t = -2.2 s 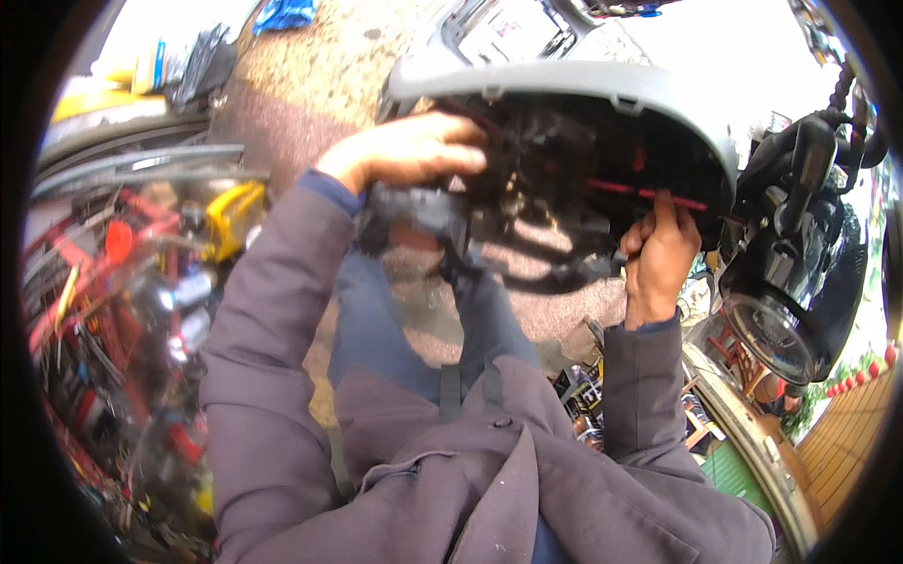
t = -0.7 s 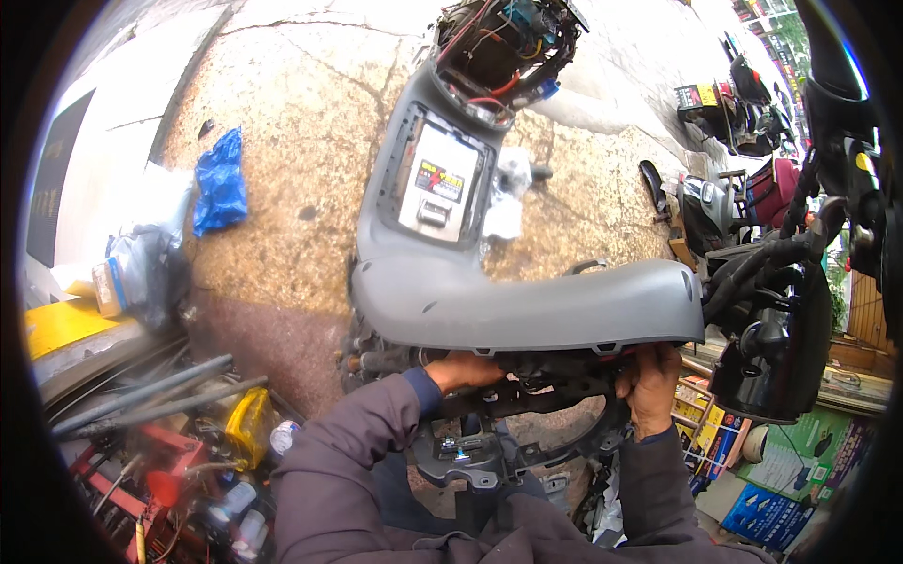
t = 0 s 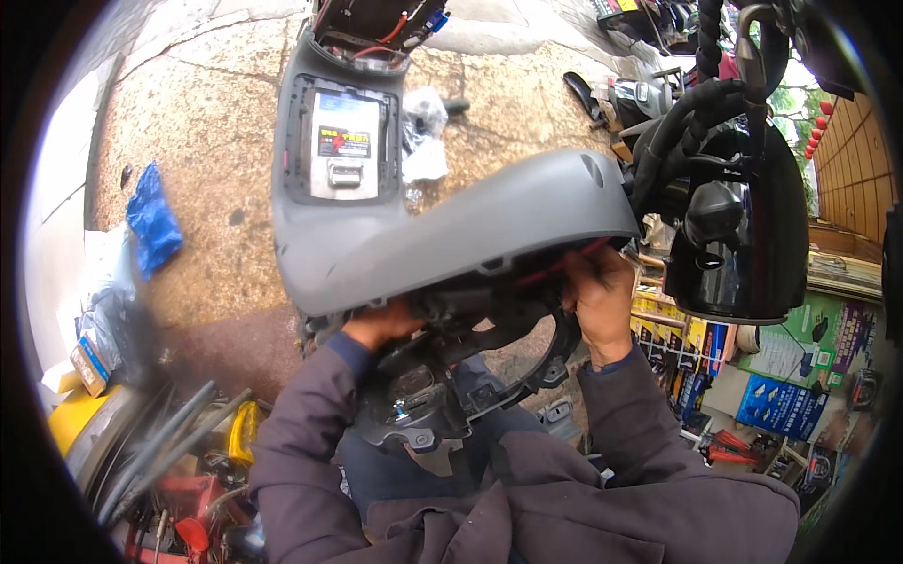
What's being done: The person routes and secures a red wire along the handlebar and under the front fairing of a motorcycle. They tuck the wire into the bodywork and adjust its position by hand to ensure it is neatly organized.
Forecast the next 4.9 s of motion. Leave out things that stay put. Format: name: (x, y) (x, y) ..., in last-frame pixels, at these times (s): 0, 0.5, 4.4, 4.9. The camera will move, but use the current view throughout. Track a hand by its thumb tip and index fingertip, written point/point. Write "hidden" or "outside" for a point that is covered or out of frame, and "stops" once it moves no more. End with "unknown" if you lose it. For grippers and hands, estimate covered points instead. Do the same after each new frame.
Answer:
red wire: (562, 262) (550, 255) (315, 182) (300, 212)
left hand: (433, 317)/(434, 286) (391, 345)/(383, 324) (307, 209)/(314, 218) (298, 227)/(305, 231)

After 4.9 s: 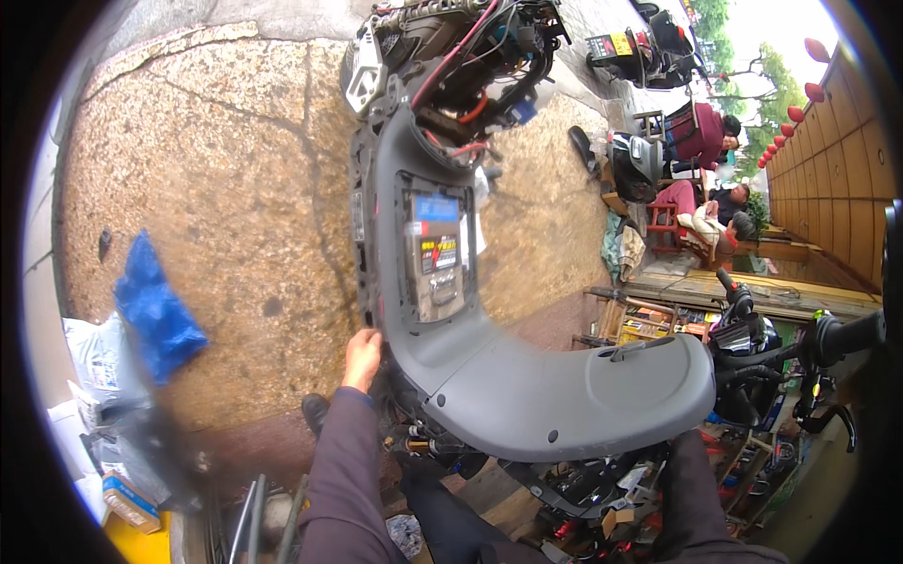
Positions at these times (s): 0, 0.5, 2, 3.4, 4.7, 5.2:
red wire: (371, 313) (438, 63) outside (469, 4) (507, 39) (538, 188)
left hand: (377, 333)/(379, 333) (352, 352)/(353, 353) (441, 72)/(430, 78) (400, 100)/(392, 102) (450, 319)/(439, 320) (524, 467)/(508, 461)

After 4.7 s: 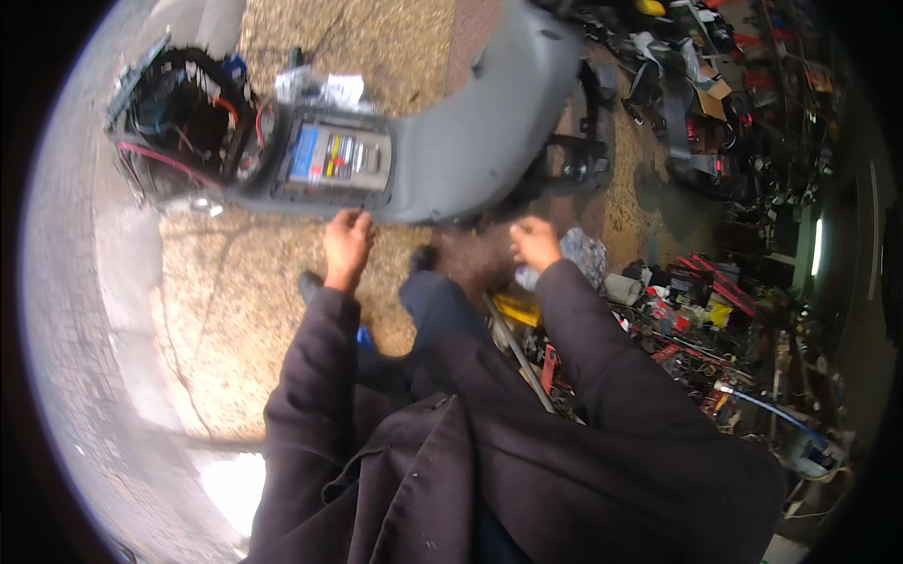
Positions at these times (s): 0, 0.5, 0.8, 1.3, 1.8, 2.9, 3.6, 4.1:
red wire: (172, 161) (297, 95) (361, 76) (438, 62) (445, 44) (434, 45) (397, 64) (352, 65)
left hand: (367, 213)/(369, 213) (503, 206)/(497, 207) (519, 179)/(509, 176) (494, 152)/(482, 150) (487, 141)/(476, 134) (494, 129)/(483, 111) (494, 142)/(481, 128) (571, 71)/(554, 63)
right hand: (511, 227)/(510, 232) (521, 225)/(518, 228) (567, 222)/(561, 226) (559, 72)/(544, 65) (535, 46)/(524, 48) (536, 45)/(535, 48) (519, 45)/(519, 39) (521, 48)/(516, 43)

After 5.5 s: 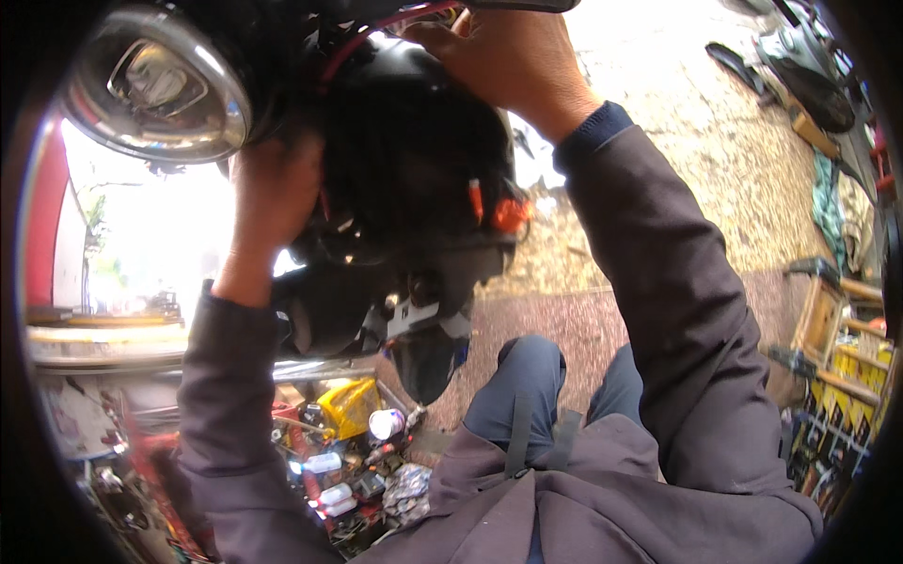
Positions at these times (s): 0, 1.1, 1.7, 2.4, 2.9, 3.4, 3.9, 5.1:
red wire: (341, 56) (335, 35) (328, 42) (323, 63) (325, 55) (332, 49) (321, 64) (315, 76)
left hand: (302, 139)/(299, 132) (293, 112)/(284, 91) (287, 109)/(275, 97) (298, 100)/(287, 74) (307, 90)/(296, 69) (309, 88)/(303, 69) (299, 111)/(300, 92) (302, 100)/(282, 83)
right hand: (425, 26)/(429, 5) outside outside (367, 92)/(385, 51) (375, 92)/(387, 63) (345, 125)/(351, 95) (342, 134)/(349, 112) (351, 76)/(342, 78)

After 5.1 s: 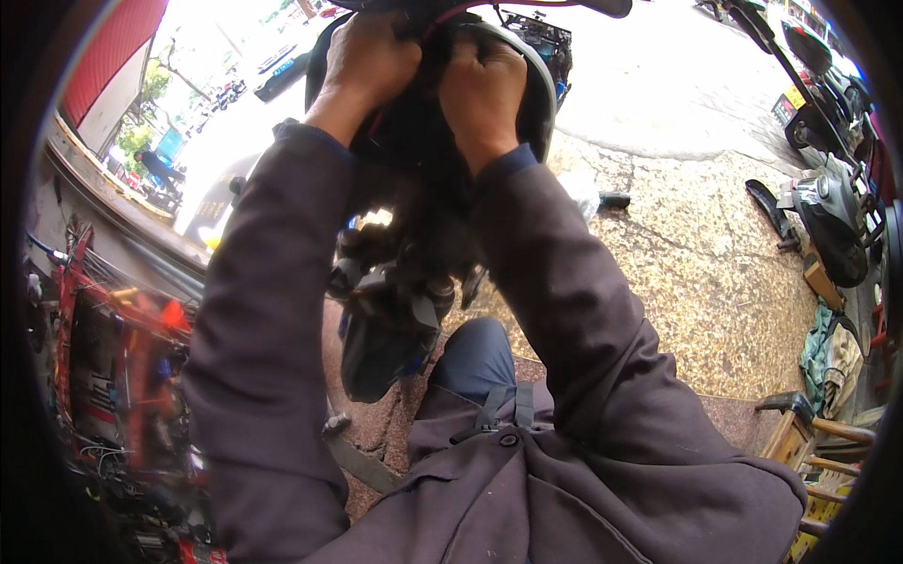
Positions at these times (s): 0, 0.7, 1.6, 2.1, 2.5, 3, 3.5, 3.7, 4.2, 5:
red wire: (427, 28) (429, 32) (426, 39) (426, 33) (420, 33) (414, 40) (420, 42) (422, 45) (397, 71) (398, 97)
left hand: (406, 43)/(397, 27) (410, 39)/(404, 28) (424, 43)/(419, 29) (388, 80)/(376, 82) (400, 76)/(382, 81) (392, 78)/(392, 71) (405, 77)/(396, 75) (408, 71)/(397, 70) (388, 76)/(394, 60) (388, 94)/(405, 70)
right hand: (456, 35)/(447, 36) (445, 42)/(446, 47) (412, 90)/(421, 65) (414, 97)/(423, 71) (410, 99)/(418, 77) (411, 98)/(414, 79) (417, 97)/(417, 88) (419, 95)/(417, 87) (415, 95)/(417, 81) (403, 87)/(412, 75)

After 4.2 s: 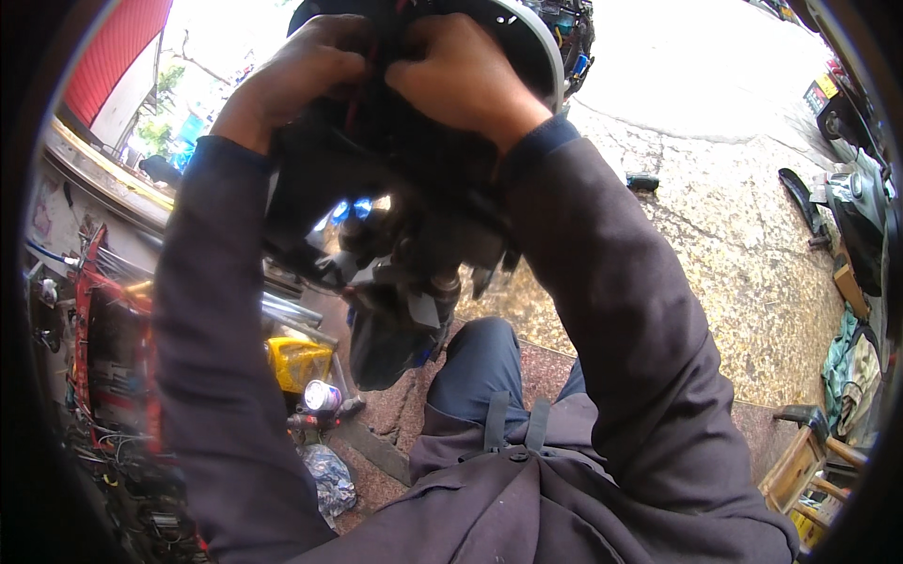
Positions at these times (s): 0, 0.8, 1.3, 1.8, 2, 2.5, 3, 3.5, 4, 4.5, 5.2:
red wire: (375, 49) (377, 78) (387, 71) (373, 76) (369, 88) (373, 92) (393, 84) (425, 49) (463, 13) (432, 69) (432, 73)
left hand: (366, 56)/(377, 37) (359, 77)/(385, 47) (367, 64)/(387, 47) (330, 108)/(337, 96) (322, 134)/(336, 121) (177, 163)/(186, 143) (226, 238)/(234, 226) (280, 232)/(283, 222) (336, 190)/(337, 179) (343, 183)/(347, 172) (357, 187)/(365, 179)
right hand: (393, 74)/(399, 58) (381, 66)/(395, 51) (392, 73)/(409, 55) (384, 62)/(397, 57) (382, 73)/(392, 60) (389, 78)/(391, 71) (387, 59)/(410, 55) (399, 47)/(398, 67) (468, 26)/(461, 35) (421, 51)/(427, 48) (424, 68)/(448, 39)

